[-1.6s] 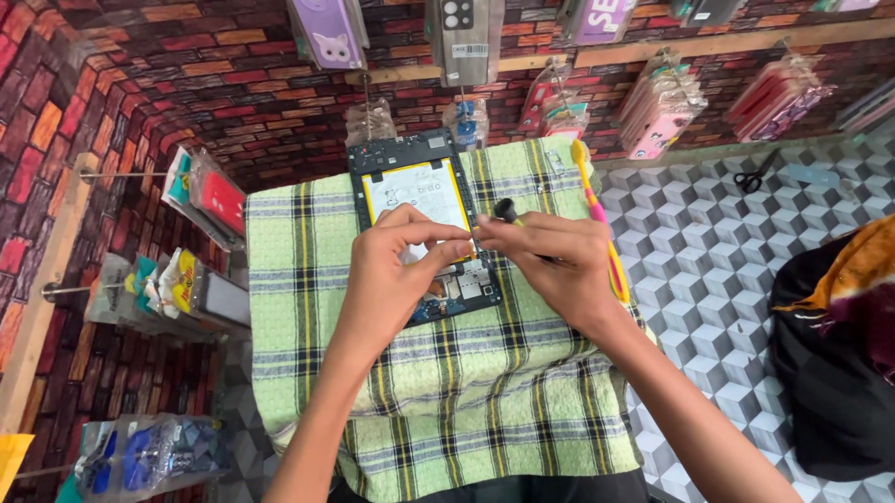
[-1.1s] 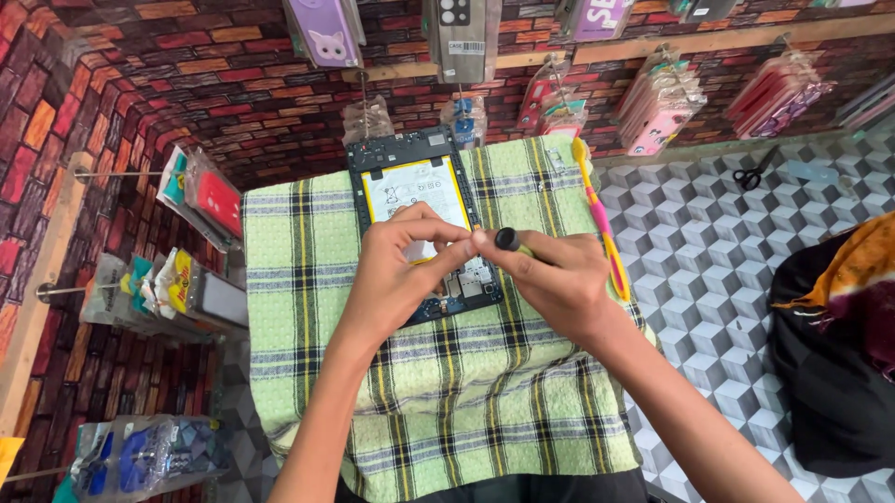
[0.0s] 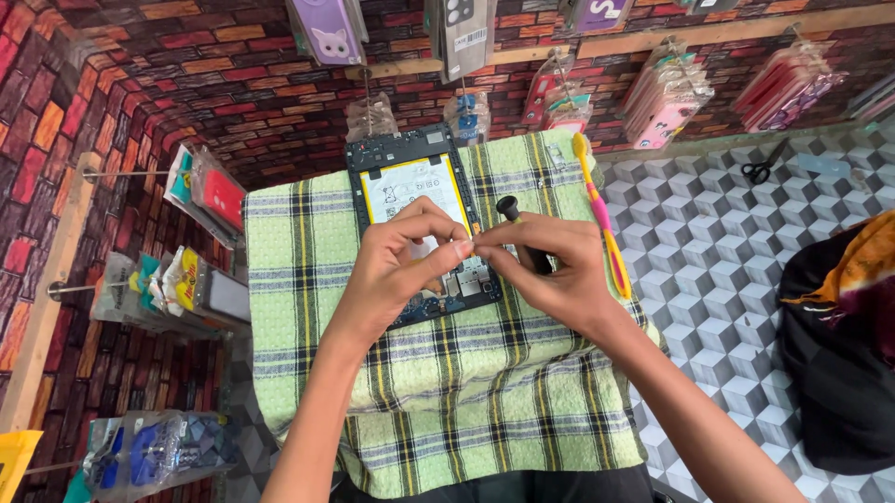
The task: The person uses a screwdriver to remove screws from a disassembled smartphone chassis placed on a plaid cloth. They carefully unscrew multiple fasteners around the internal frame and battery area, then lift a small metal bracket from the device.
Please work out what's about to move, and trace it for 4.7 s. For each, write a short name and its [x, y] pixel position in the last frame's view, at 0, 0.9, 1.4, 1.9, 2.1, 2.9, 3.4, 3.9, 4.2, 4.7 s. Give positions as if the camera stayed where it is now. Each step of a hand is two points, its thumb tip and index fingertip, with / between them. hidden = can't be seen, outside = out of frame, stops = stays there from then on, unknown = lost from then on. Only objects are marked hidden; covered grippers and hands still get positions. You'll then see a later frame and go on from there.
black and green precision screwdriver: [526, 238] [526, 236] [512, 228] [500, 225] [498, 226] [491, 232] [486, 236] [552, 166] [542, 187] [547, 201]
left hand: [464, 246]/[468, 250] [476, 261]/[482, 255] [456, 234]/[462, 224] [454, 236]/[463, 225] [455, 236]/[462, 225] [453, 236]/[461, 225] [453, 235]/[460, 224] [450, 243]/[475, 235] [455, 252]/[478, 250] [455, 249]/[475, 252]
right hand: [488, 251]/[482, 237] [497, 258]/[500, 247] [494, 259]/[491, 253] [486, 264]/[490, 244] [487, 266]/[489, 246] [488, 264]/[487, 252] [483, 252]/[479, 248] [531, 203]/[509, 143] [531, 221]/[583, 110] [517, 224]/[592, 164]

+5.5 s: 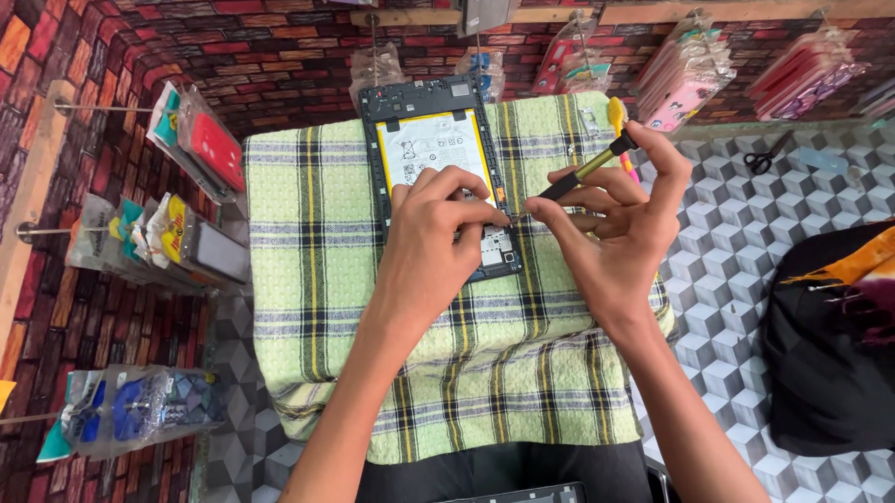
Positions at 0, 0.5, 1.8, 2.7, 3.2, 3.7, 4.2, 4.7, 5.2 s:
black and green precision screwdriver: [576, 176] [573, 179] [546, 180] [593, 174] [626, 167] [630, 163] [609, 170] stops
left hand: [477, 220]/[502, 224] [474, 220]/[499, 223] [477, 220]/[499, 222] [505, 231]/[503, 224] [512, 235]/[512, 233] [468, 237]/[461, 232] [445, 236]/[444, 236] [476, 229]/[478, 231] [477, 235]/[477, 230]
right hand: [537, 201]/[627, 138] [534, 202]/[626, 143] [527, 209]/[583, 140] [561, 191]/[659, 146] [588, 178]/[706, 142] [595, 171]/[715, 132] [572, 186]/[680, 137] [569, 187]/[674, 135] [569, 190]/[673, 136]

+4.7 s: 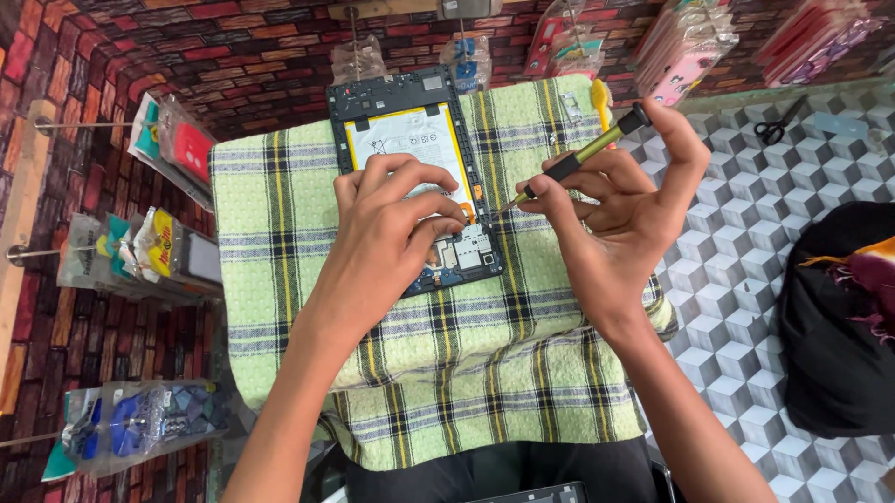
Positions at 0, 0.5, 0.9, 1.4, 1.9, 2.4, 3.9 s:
black and green precision screwdriver: [576, 161] [574, 160] [574, 161] [559, 166] [527, 191] [524, 191] [529, 197]
left hand: [451, 227]/[453, 229] [452, 233]/[452, 228] [456, 236]/[460, 231] [414, 242]/[449, 229] [414, 245]/[451, 228] [417, 245]/[452, 229] [419, 239]/[447, 237]
right hand: [542, 180]/[645, 118] [542, 182]/[643, 120] [541, 182]/[644, 118] [526, 190]/[619, 130] [503, 210]/[582, 159] [504, 209]/[581, 161] [504, 212]/[585, 173]

